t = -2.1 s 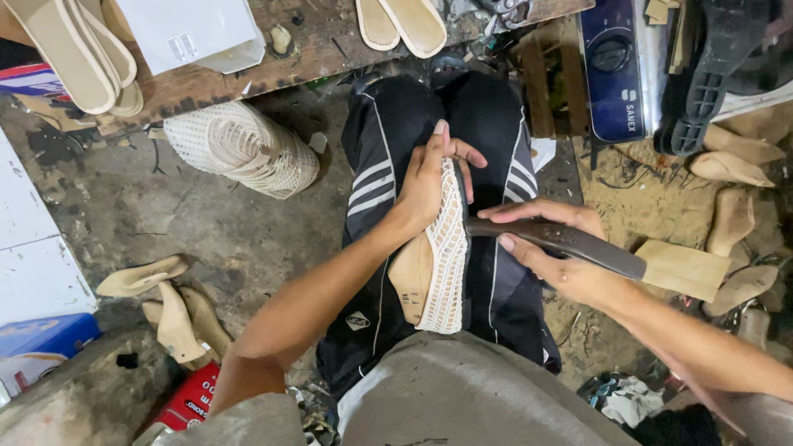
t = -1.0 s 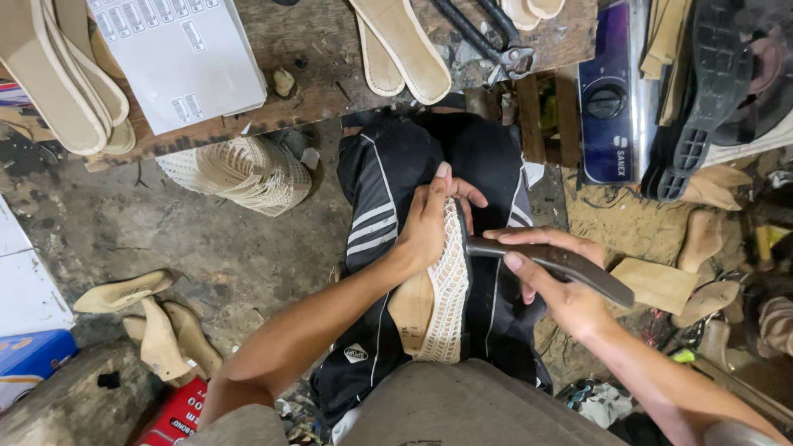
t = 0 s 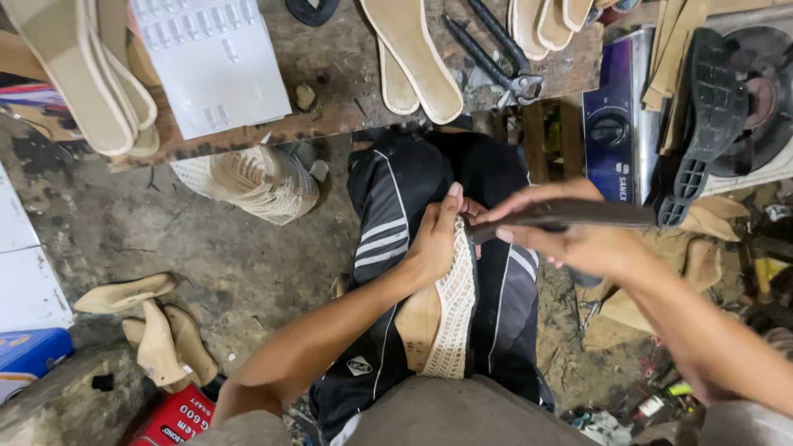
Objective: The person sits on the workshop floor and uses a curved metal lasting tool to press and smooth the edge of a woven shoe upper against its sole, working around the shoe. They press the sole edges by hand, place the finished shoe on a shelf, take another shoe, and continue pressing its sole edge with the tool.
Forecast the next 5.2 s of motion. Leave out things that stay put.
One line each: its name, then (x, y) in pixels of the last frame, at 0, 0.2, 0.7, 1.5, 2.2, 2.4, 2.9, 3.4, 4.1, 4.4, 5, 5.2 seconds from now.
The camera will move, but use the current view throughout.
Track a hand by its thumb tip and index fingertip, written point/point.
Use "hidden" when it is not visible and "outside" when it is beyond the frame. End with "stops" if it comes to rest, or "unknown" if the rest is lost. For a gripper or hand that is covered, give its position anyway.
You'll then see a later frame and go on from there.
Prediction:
woven cream shoe with black sole on a wooden last: (449, 302) (443, 299) (550, 356) (517, 342) (506, 346) (508, 346) (500, 339) (500, 365) (504, 376) (459, 319) (463, 273) (457, 264)
curved metal hammer-like tool with black handle: (564, 214) (558, 194) (651, 340) (650, 419) (637, 438) outside outside outside (646, 408) (559, 425) (586, 414) (582, 403)
left hand: (452, 187)/(485, 224) (448, 179)/(482, 212) (623, 319)/(632, 276) (618, 325)/(623, 324) (604, 353)/(612, 347) (607, 365)/(611, 358) (592, 367)/(607, 360) (591, 354)/(605, 346) (551, 377)/(587, 336) (459, 333)/(407, 277) (477, 303)/(458, 276) (478, 304)/(448, 271)
right hand: (506, 233)/(493, 220) (506, 223)/(495, 212) (643, 351)/(624, 314) (615, 413)/(609, 381) (603, 427)/(597, 392) (612, 444)/(613, 422) (613, 441)/(612, 412) outside/(607, 422) (604, 405)/(593, 367) (547, 432)/(539, 400) (546, 406)/(540, 382) (542, 393)/(532, 371)

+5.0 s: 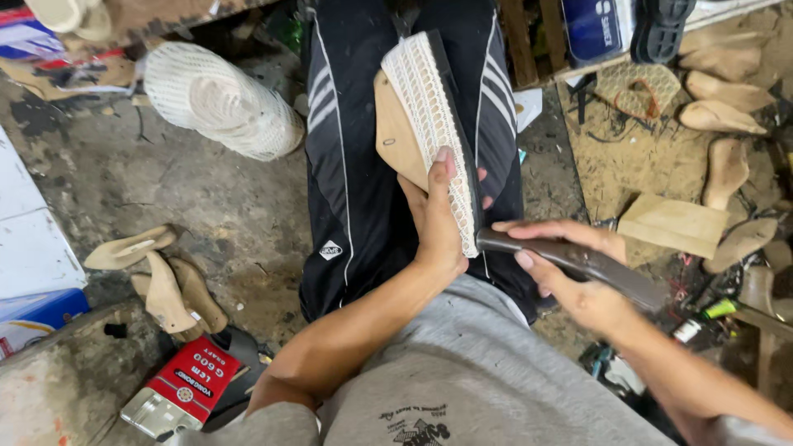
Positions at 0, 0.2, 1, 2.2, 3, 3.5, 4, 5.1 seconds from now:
woven cream shoe with black sole on a wooden last: (428, 134) (424, 133) (424, 132) (433, 146) (436, 152) (422, 164) (425, 182) (419, 190)
curved metal hammer-like tool with black handle: (570, 256) (566, 247) (557, 228) (556, 175) (538, 106) (519, 135) (518, 166) (534, 170)
left hand: (441, 155)/(428, 149) (447, 166)/(420, 152) (450, 172)/(413, 153) (458, 191)/(411, 169) (462, 197)/(410, 173) (424, 181)/(396, 167) (426, 116)/(412, 89) (427, 124)/(426, 108)
right hand: (526, 255)/(519, 236) (522, 245)/(511, 228) (524, 224)/(516, 211) (514, 170)/(509, 161) (495, 108)/(496, 104) (505, 124)/(488, 121) (509, 161)/(492, 155) (515, 171)/(504, 160)

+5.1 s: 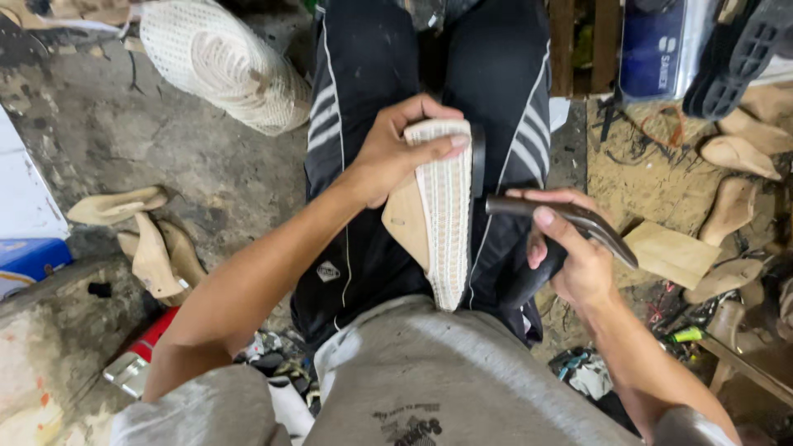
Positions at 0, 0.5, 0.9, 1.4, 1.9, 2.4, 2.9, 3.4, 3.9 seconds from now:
curved metal hammer-like tool with black handle: (564, 216) (566, 220) (570, 208) (565, 235) (557, 248) (558, 249) (552, 245) (582, 203) (591, 204)
left hand: (459, 145)/(459, 125) (466, 158)/(471, 132) (467, 144)/(475, 121) (472, 151)/(478, 128) (473, 146)/(479, 126) (473, 135)/(481, 114) (480, 117)/(485, 102) (476, 141)/(482, 124) (478, 163)/(485, 140)
right hand: (544, 214)/(533, 197) (525, 221)/(522, 202) (530, 205)/(526, 189) (519, 231)/(517, 212) (513, 235)/(513, 220) (508, 236)/(508, 223) (507, 239)/(506, 225) (550, 200)/(543, 184) (535, 202)/(532, 182)

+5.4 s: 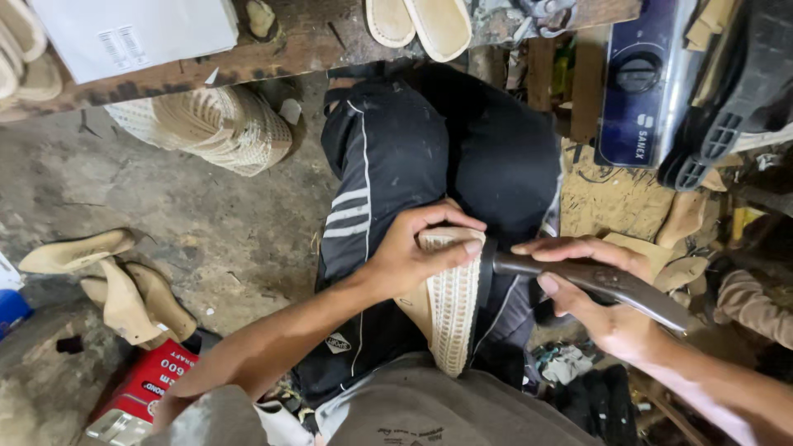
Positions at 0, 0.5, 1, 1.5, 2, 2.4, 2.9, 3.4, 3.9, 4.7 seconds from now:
woven cream shoe with black sole on a wooden last: (451, 297) (440, 296) (496, 342) (493, 322) (477, 316) (476, 322) (435, 242) (444, 221) (446, 220) (442, 231)
curved metal hammer-like tool with black handle: (592, 276) (583, 260) (577, 321) (648, 357) (600, 366) (619, 335) (553, 321) (558, 317) (559, 313) (563, 306)
left hand: (473, 252)/(483, 232) (456, 226)/(471, 214) (508, 318)/(504, 316) (518, 349)/(513, 353) (502, 367)/(493, 369) (510, 372)/(493, 373) (431, 280)/(416, 242) (448, 271)/(442, 254) (450, 276)/(443, 262) (445, 276)/(439, 251)
right hand: (544, 281)/(537, 257) (541, 264)/(533, 243) (579, 329)/(566, 293) (593, 356)/(591, 331) (575, 369)/(563, 340) (571, 345)/(561, 324) (540, 322)/(520, 303) (518, 326)/(512, 308) (514, 318)/(507, 301) (530, 309)/(515, 290)

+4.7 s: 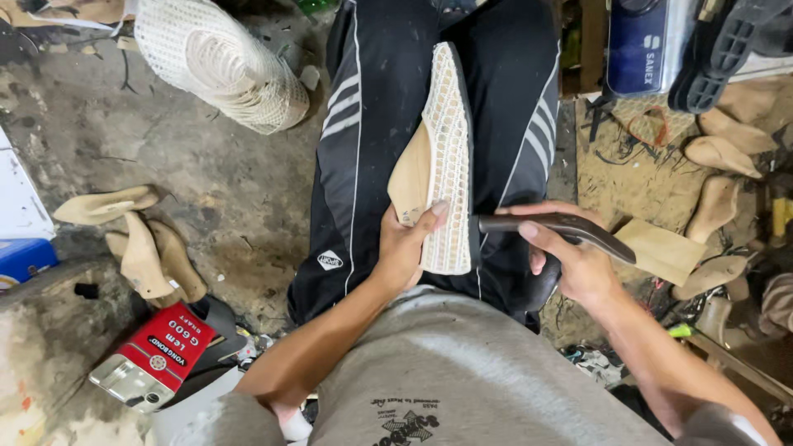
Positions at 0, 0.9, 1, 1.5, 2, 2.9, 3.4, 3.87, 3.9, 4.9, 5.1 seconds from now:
woven cream shoe with black sole on a wooden last: (440, 167) (460, 191) (457, 188) (452, 192) (456, 200) (459, 198) (457, 197) (460, 202) (458, 206) (440, 198) (439, 194)
curved metal hammer-like tool with black handle: (558, 225) (550, 262) (548, 249) (545, 217) (550, 201) (560, 168) (573, 146) (558, 194) (559, 200) (558, 184) (555, 188)
left hand: (441, 211)/(437, 192) (449, 246)/(445, 224) (447, 242)/(443, 221) (445, 245)/(437, 216) (444, 249)/(438, 219) (449, 246)/(443, 218) (449, 240)/(445, 218) (428, 227)/(426, 188) (423, 220)/(424, 178) (454, 66)/(494, 110) (452, 64)/(493, 109)
right hand: (523, 230)/(509, 215) (508, 259)/(506, 236) (508, 248)/(505, 229) (534, 203)/(519, 195) (533, 190)/(521, 184) (541, 165)/(526, 158) (508, 151)/(507, 126) (561, 176)/(536, 166) (563, 183)/(537, 174) (509, 191)/(506, 173) (513, 181)/(510, 167)

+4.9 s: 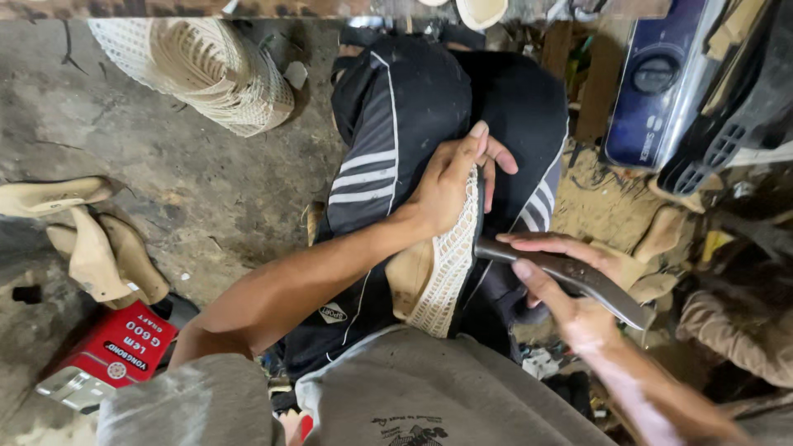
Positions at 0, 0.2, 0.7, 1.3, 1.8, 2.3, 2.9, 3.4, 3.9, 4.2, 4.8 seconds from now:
woven cream shoe with black sole on a wooden last: (444, 258) (444, 256) (447, 256) (440, 256) (442, 260) (486, 222) (486, 150) (501, 144) (512, 158) (511, 159) (503, 154)
curved metal hammer-like tool with black handle: (564, 269) (561, 274) (569, 245) (692, 235) (593, 211) (590, 260) (622, 262) (658, 232) (667, 251) (647, 267) (589, 271)
left hand: (475, 127)/(507, 173) (474, 127)/(506, 173) (475, 127)/(504, 172) (463, 126)/(495, 172) (490, 186)/(497, 148) (489, 248)/(567, 162) (417, 155)/(374, 82) (445, 140)/(406, 61) (461, 149)/(423, 85) (460, 153)/(419, 84) (458, 151)/(414, 89)
right hand: (515, 266)/(513, 244) (521, 259)/(518, 240) (540, 234)/(533, 218) (646, 203)/(647, 175) (543, 207)/(543, 183) (577, 249)/(574, 225) (592, 246)/(598, 223) (623, 212)/(626, 186) (601, 220)/(600, 205) (586, 229)/(586, 209) (531, 215)/(524, 200)

